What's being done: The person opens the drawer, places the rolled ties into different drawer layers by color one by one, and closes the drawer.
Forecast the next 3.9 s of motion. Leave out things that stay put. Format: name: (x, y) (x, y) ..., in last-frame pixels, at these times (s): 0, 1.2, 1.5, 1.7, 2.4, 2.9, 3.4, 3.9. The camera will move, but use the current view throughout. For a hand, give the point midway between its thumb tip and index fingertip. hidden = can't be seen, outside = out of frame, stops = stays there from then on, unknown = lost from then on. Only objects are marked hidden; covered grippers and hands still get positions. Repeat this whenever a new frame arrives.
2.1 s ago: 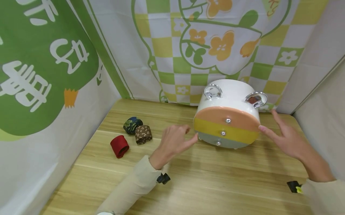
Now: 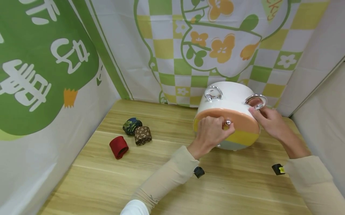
orange drawer with silver knob: (230, 120) (229, 124) (229, 126) (228, 128) (229, 130) stops
left hand: (220, 127) (219, 134) (219, 137) (219, 139) (219, 144) (218, 147) (218, 148) (214, 151)

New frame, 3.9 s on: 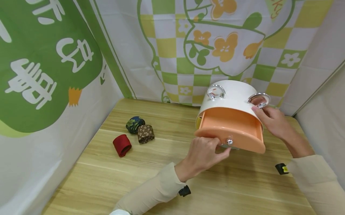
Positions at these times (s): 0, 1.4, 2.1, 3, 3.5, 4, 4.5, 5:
red rolled tie: (122, 145) (122, 145) (122, 145) (123, 144) (124, 143) (125, 143) (128, 145) (133, 144)
left hand: (217, 149) (145, 139) (119, 138) (116, 146) (117, 146) (116, 145) (119, 145) (125, 145)

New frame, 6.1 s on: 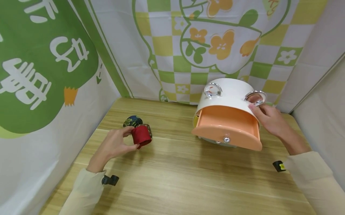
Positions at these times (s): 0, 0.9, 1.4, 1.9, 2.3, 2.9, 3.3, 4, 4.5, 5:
red rolled tie: (142, 136) (153, 126) (163, 120) (174, 115) (182, 113) (197, 110) (206, 111) (213, 114) (217, 114) (221, 115)
left hand: (133, 136) (145, 127) (154, 121) (165, 117) (172, 114) (187, 111) (195, 112) (203, 113) (208, 113) (213, 115)

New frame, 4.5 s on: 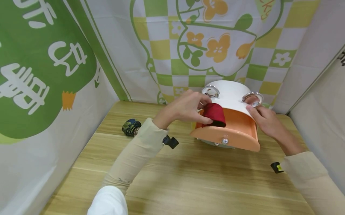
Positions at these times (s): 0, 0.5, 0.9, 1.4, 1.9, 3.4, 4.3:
red rolled tie: (215, 115) (219, 116) (220, 118) (221, 119) (218, 117) stops
left hand: (206, 115) (211, 117) (209, 119) (209, 121) (203, 118) (215, 148) (216, 145)

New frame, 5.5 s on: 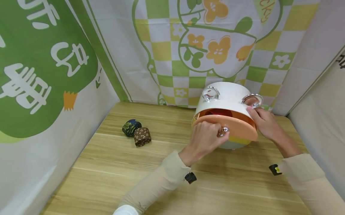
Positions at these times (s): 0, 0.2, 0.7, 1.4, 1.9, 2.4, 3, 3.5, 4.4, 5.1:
yellow drawer with silver knob: (237, 140) (237, 140) (237, 140) (237, 140) (237, 140) (237, 140) (225, 132) (224, 133) (223, 136) (223, 138)
left hand: (216, 135) (215, 133) (216, 129) (217, 127) (216, 130) (212, 137) (213, 137) (213, 138) (213, 143) (213, 147)

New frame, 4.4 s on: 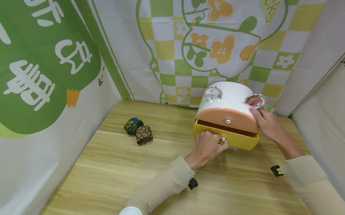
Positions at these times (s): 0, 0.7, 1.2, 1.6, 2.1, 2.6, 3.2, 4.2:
yellow drawer with silver knob: (226, 136) (226, 138) (226, 139) (226, 140) (226, 142) stops
left hand: (215, 143) (215, 147) (214, 150) (214, 153) (214, 157) (214, 160) (214, 161) (183, 161)

